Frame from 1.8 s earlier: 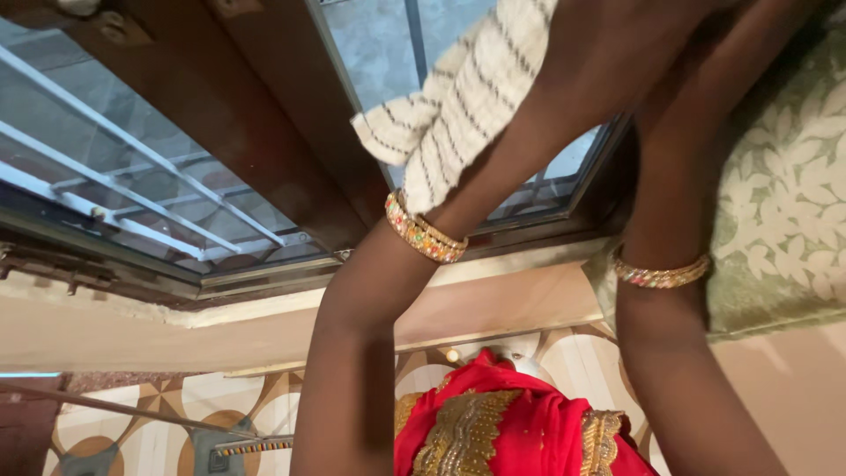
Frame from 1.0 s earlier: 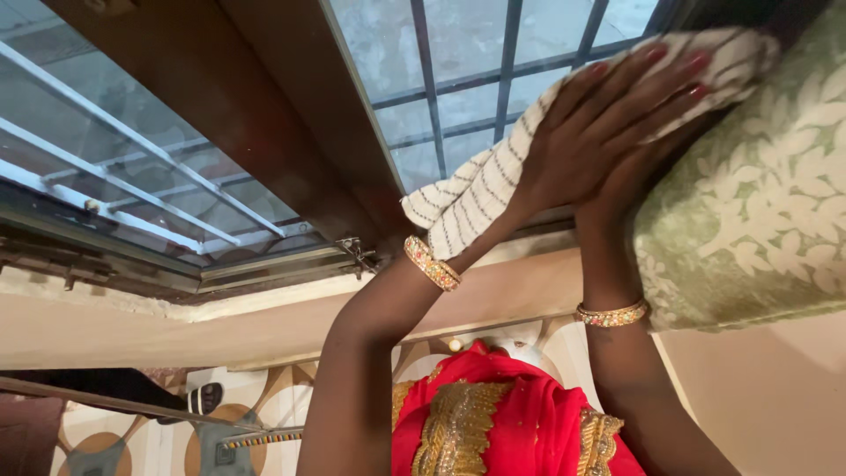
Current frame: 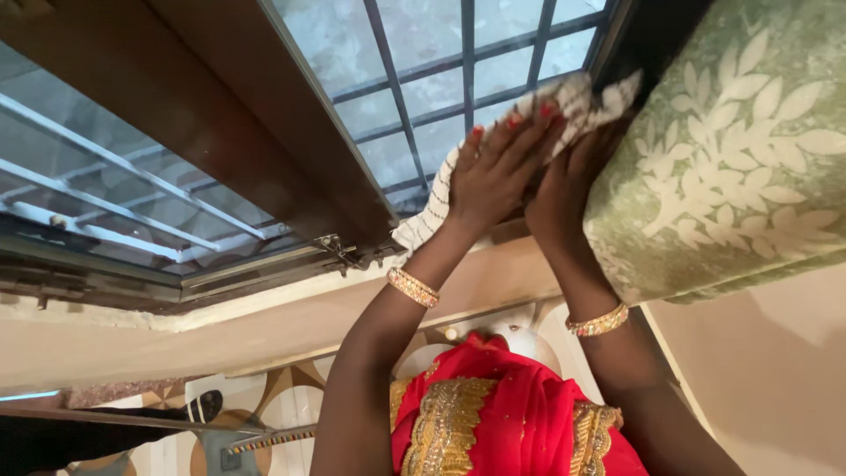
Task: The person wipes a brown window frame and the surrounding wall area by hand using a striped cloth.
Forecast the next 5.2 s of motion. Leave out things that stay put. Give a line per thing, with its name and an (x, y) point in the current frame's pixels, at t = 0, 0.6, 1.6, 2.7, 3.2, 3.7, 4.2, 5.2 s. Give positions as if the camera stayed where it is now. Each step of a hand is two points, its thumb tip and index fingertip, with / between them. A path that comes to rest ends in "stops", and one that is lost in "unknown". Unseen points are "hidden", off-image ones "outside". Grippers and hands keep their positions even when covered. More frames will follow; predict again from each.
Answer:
white striped cloth: (516, 126) (482, 181) (451, 206) (447, 246) (387, 302) (330, 295) (309, 305) (317, 302)
left hand: (535, 154)/(556, 120) (490, 210)/(495, 187) (458, 236)/(448, 216) (457, 261)/(463, 248) (390, 317)/(386, 319) (335, 304)/(306, 297) (301, 320)/(293, 300) (306, 323)/(289, 313)
right hand: (534, 155)/(582, 117) (489, 212)/(509, 175) (457, 240)/(460, 216) (476, 285)/(469, 246) (445, 337)/(410, 305) (394, 368)/(337, 355) (389, 349)/(332, 340) (372, 338)/(323, 332)

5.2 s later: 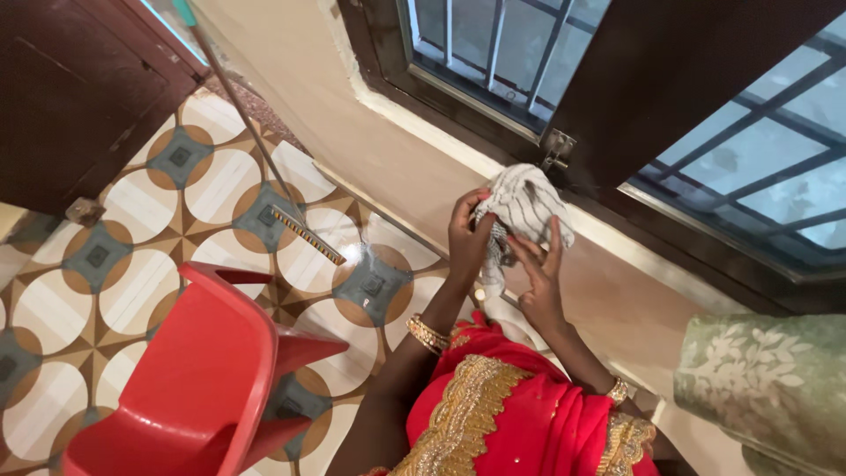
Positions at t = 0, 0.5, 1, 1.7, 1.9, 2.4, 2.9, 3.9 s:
white striped cloth: (521, 212) (527, 231) (476, 185) (470, 103) (457, 112) outside (463, 49) outside
left hand: (492, 217)/(488, 196) (510, 240)/(513, 224) (423, 189)/(426, 169) (415, 128)/(386, 77) (422, 134)/(393, 82) (415, 43)/outside (416, 98)/(380, 56) (455, 88)/(438, 22)
right hand: (528, 281)/(506, 240) (542, 272)/(517, 250) (472, 237)/(480, 208) (456, 184)/(448, 117) (446, 182)/(426, 114) (464, 91)/(439, 19) (428, 97)/(411, 47) (472, 53)/(467, 4)

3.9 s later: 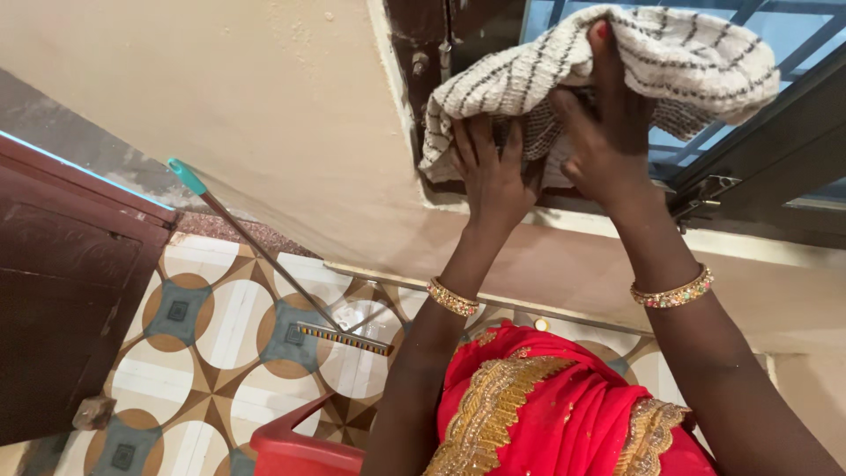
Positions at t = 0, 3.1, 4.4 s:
white striped cloth: (582, 73) outside outside
left hand: (541, 165)/(515, 118) outside outside
right hand: (563, 132)/(554, 96) outside outside

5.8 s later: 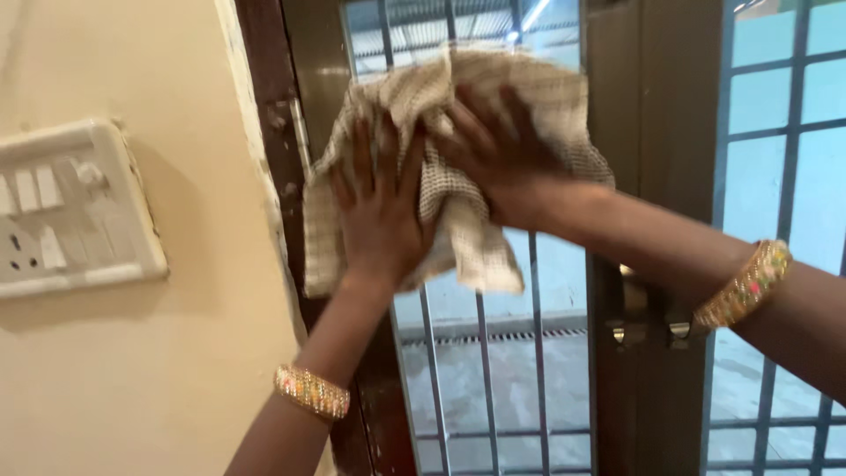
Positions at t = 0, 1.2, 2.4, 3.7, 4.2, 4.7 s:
white striped cloth: (449, 159) (423, 107) (480, 356) (757, 171) (719, 143) (776, 149)
left hand: (448, 194)/(420, 131) (430, 127)/(410, 63) (469, 403)/(457, 347) (778, 177)/(785, 103) unknown
right hand: (474, 206)/(427, 134) (439, 136)/(418, 68) (535, 408)/(476, 360) (770, 211)/(810, 110) (819, 135)/(831, 105) outside

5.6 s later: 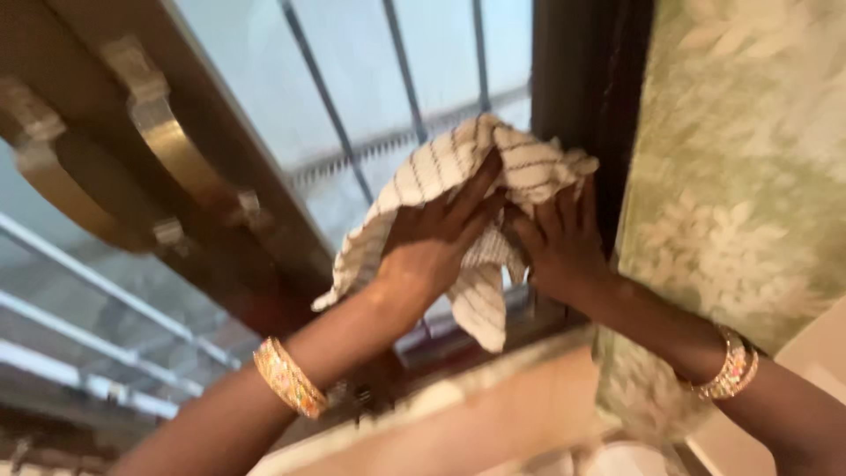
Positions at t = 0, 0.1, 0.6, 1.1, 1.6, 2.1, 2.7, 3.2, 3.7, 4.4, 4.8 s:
white striped cloth: (465, 205) (466, 233) (505, 333) (547, 368) (481, 439) (413, 423) (393, 422) (397, 416) (396, 420) (402, 420) (380, 458)
left hand: (450, 230)/(496, 193) (445, 257)/(497, 223) (522, 390)/(522, 337) (548, 409)/(550, 383) (486, 472)/(477, 459) (435, 445)/(417, 423) (414, 446)/(385, 423) (414, 447)/(386, 425) (407, 443)/(378, 426) (416, 444)/(383, 424) outside/(362, 463)
right hand: (518, 243)/(509, 205) (526, 269)/(511, 233) (528, 373)/(532, 330) (542, 401)/(545, 366) outside/(485, 448) outside/(425, 441) (427, 475)/(405, 435) (417, 465)/(403, 426) (428, 458)/(403, 426) (413, 465)/(405, 431) outside/(400, 456)

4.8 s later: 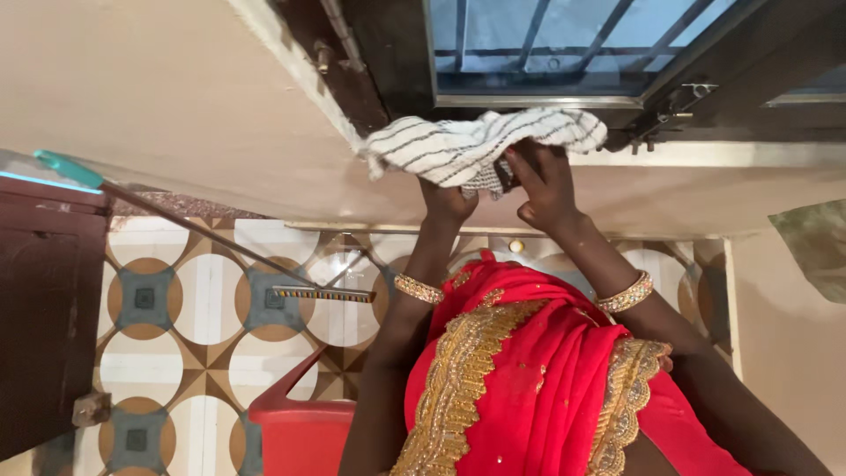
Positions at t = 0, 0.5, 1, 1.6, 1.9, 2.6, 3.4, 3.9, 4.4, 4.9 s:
white striped cloth: (478, 143) (442, 122) (431, 94) (429, 90) (419, 106) (391, 117) (422, 120) (504, 152) (618, 164) (636, 121)
left hand: (483, 171)/(460, 138) (446, 132)/(418, 99) (438, 129)/(393, 80) (435, 107)/(398, 71) (439, 140)/(401, 108) (405, 125)/(373, 93) (420, 140)/(396, 116) (503, 180)/(487, 155) (612, 198)/(619, 174) (640, 151)/(635, 122)
right hand: (519, 190)/(507, 149) (506, 193)/(480, 138) (496, 162)/(468, 105) (487, 159)/(457, 101) (487, 178)/(459, 128) (444, 149)/(417, 103) (485, 189)/(450, 137) (559, 220)/(554, 164) (646, 231)/(672, 166) (669, 206)/(691, 123)

